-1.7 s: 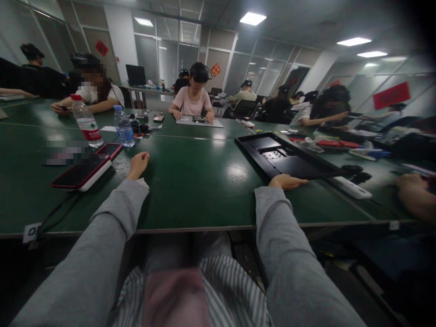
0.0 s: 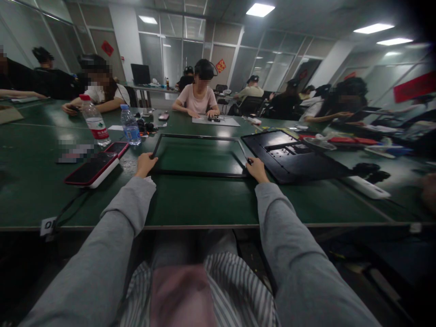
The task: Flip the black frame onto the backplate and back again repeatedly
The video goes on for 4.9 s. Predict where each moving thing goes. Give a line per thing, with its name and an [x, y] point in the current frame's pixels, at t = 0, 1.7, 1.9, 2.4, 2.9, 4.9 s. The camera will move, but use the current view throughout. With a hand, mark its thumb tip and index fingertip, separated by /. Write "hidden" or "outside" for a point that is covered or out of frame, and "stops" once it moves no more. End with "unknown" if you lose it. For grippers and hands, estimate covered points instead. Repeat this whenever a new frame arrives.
black rectangular frame: [201, 154] [202, 157] [202, 157] [202, 155] [202, 154] [211, 128]
black backplate: [290, 154] [290, 154] [290, 154] [290, 154] [290, 154] [247, 149]
left hand: [156, 158]/[155, 156] [173, 162]/[166, 153] [177, 172]/[173, 162] [178, 170]/[172, 167] [174, 167]/[171, 165] [176, 154]/[168, 153]
right hand: [245, 162]/[244, 158] [251, 163]/[251, 156] [250, 162]/[249, 156] [248, 163]/[247, 156] [249, 162]/[247, 156] [262, 162]/[275, 153]

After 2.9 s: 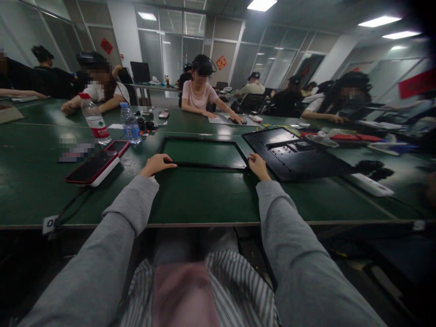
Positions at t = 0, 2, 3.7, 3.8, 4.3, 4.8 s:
black rectangular frame: [203, 153] [211, 126] [207, 148] [207, 148] [207, 148] [204, 150]
black backplate: [292, 153] [248, 146] [207, 149] stops
left hand: [175, 165]/[171, 163] [176, 152]/[168, 152] [165, 153]/[162, 151] [163, 154]/[162, 153] [162, 154]/[161, 154] [158, 153]/[154, 153]
right hand: [250, 160]/[248, 154] [263, 160]/[276, 151] [251, 159]/[253, 153] [252, 159]/[252, 153] [251, 160]/[253, 153] [247, 157]/[251, 152]

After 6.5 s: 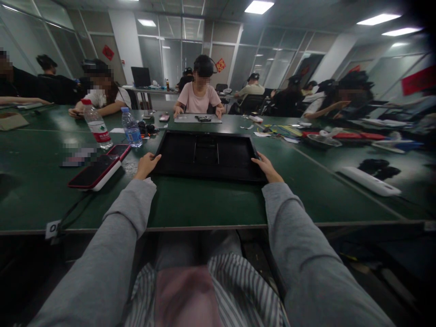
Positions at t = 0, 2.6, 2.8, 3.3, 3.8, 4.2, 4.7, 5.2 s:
black rectangular frame: [206, 154] [221, 133] [206, 146] [200, 157] [202, 158] [201, 158] [205, 158] [206, 156]
black backplate: [206, 154] [294, 153] stops
left hand: [159, 156]/[156, 158] [156, 150]/[147, 145] [158, 154]/[154, 150] [157, 161]/[157, 160] [157, 161]/[158, 159] [159, 162]/[159, 161] [176, 167]/[171, 159] [177, 170]/[172, 168]
right hand: [249, 158]/[252, 149] [263, 149]/[271, 137] [256, 153]/[260, 144] [247, 162]/[245, 157] [261, 152]/[271, 139] [243, 163]/[241, 158] [269, 148]/[265, 147] [265, 168]/[259, 162]

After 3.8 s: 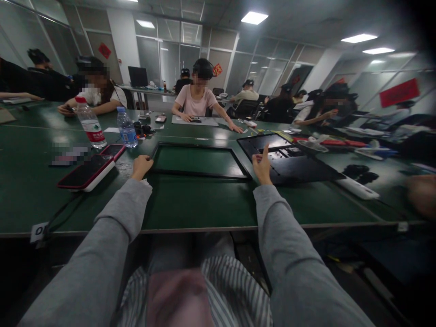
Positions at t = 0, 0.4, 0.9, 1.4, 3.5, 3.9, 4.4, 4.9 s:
black rectangular frame: [198, 161] [197, 161] [200, 160] [201, 159] [209, 135] [209, 140] [212, 150] [204, 152]
black backplate: [285, 158] [285, 158] [285, 158] [283, 158] hidden [210, 152] [210, 152] [204, 152]
left hand: [152, 163]/[153, 161] [154, 163]/[154, 163] [172, 169]/[167, 161] [172, 172]/[167, 170] [170, 155]/[162, 153] [175, 160]/[169, 157] [179, 162]/[177, 160] [177, 161]/[171, 168]
right hand: [254, 156]/[263, 144] [237, 167]/[236, 162] [262, 153]/[258, 151] [258, 172]/[252, 166] unknown

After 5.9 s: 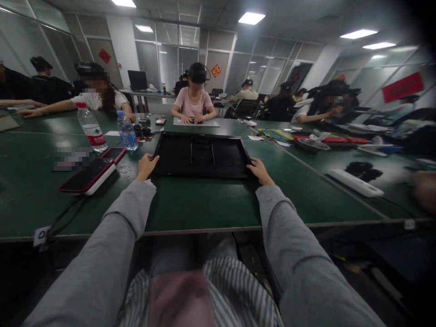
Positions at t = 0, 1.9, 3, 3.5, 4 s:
black rectangular frame: [202, 154] [300, 157] [202, 151] [197, 157] [198, 160]
black backplate: [202, 155] [293, 157] [289, 158] stops
left hand: [158, 157]/[154, 158] [147, 158]/[146, 154] [158, 160]/[155, 152] [152, 165]/[155, 157] [152, 168]/[156, 161]
right hand: [245, 165]/[247, 157] [299, 175]/[324, 170] [246, 158]/[244, 152] unknown

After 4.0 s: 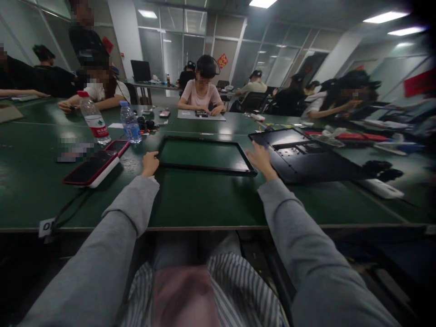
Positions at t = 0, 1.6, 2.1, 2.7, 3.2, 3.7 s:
black rectangular frame: [203, 154] [209, 117] [210, 134] [208, 145] [205, 146] [204, 148]
black backplate: [300, 154] hidden [207, 146] [207, 146] [205, 147] [204, 149]
left hand: [156, 161]/[160, 154] [174, 149]/[167, 151] [175, 156]/[170, 153] [177, 161]/[174, 158] [165, 148]/[163, 148] [157, 151]/[157, 152]

